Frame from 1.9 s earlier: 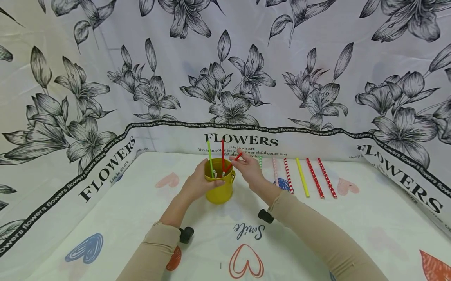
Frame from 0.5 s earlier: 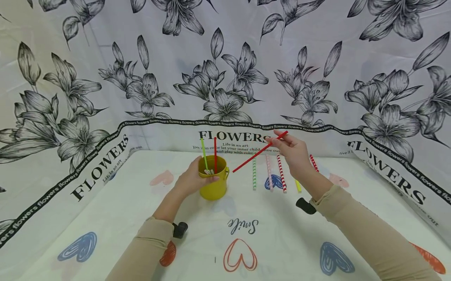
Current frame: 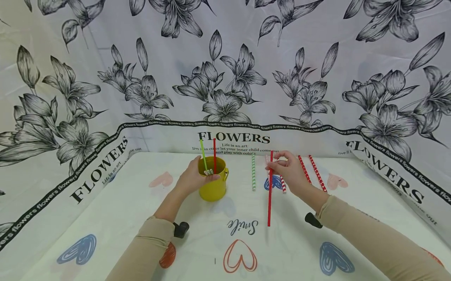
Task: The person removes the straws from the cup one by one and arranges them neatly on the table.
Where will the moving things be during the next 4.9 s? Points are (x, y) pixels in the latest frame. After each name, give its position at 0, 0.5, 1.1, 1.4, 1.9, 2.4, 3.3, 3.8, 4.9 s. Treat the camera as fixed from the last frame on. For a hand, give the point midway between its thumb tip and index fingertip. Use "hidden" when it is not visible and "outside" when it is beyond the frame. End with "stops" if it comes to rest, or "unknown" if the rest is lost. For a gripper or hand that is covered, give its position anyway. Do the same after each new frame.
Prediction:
solid red straw: (270, 189) (263, 206) (258, 225) (257, 230) stops
right hand: (266, 161) (254, 181) (248, 199) (248, 204) (247, 217) (247, 220) (238, 181) (219, 155) (210, 144)

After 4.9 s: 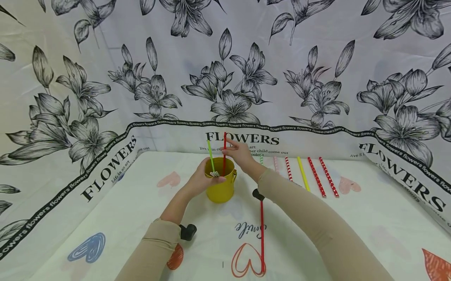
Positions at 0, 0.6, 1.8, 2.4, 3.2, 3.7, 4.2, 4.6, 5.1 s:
solid red straw: (225, 156) (238, 145) (278, 180) (281, 210) (284, 233) stops
right hand: (219, 144) (235, 131) (269, 155) (273, 186) (274, 209) (273, 215) (273, 220) (272, 212) (244, 183)

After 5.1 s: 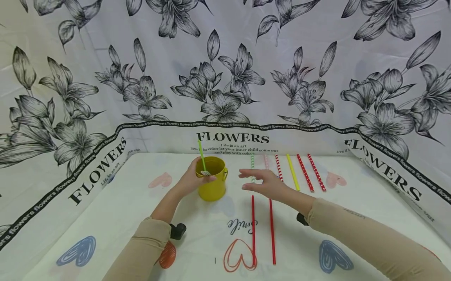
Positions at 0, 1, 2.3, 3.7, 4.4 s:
green and white striped straw: (206, 173) (208, 172) (259, 156) (286, 199) (290, 221)
right hand: (235, 180) (202, 174) (259, 133) (277, 169) (280, 191)

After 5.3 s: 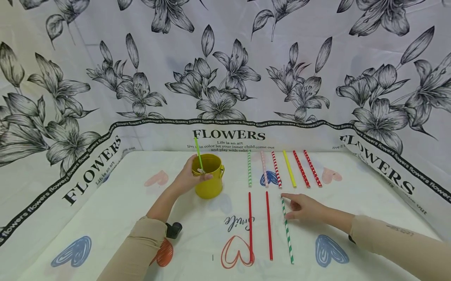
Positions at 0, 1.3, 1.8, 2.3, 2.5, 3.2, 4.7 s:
dark green and white striped straw: (200, 171) (200, 171) (200, 171) (200, 171) (204, 170) (219, 165) (280, 177)
right hand: (277, 208) (258, 189) (215, 178) (194, 175) (197, 174) (215, 161) (274, 154)

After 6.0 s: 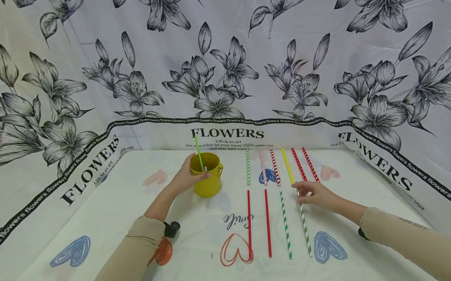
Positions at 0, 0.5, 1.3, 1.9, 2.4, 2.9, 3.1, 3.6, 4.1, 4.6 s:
dark green and white striped straw: (303, 219) (304, 224) (303, 223) (299, 230) stops
white straw with red hearts: (206, 169) (206, 169) (206, 169) (206, 169) (206, 169) (206, 169) (206, 169) (206, 169) (206, 169) (217, 162)
right hand: (290, 196) (290, 202) (292, 211) (294, 201) (273, 173) (230, 171) (218, 169) (203, 169) (196, 173) (210, 159)

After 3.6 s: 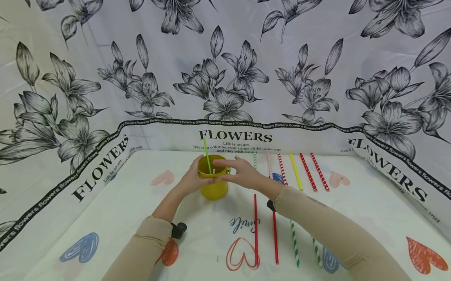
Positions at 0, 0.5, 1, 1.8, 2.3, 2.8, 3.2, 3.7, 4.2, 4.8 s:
white straw with red hearts: (214, 171) (214, 171) (225, 165) (262, 155) (291, 174) (305, 185) (315, 202) (325, 219) (330, 230) (330, 232)
right hand: (211, 170) (204, 175) (218, 161) (263, 135) (285, 144) (297, 162) (305, 177) (314, 192) (315, 204) (316, 211)

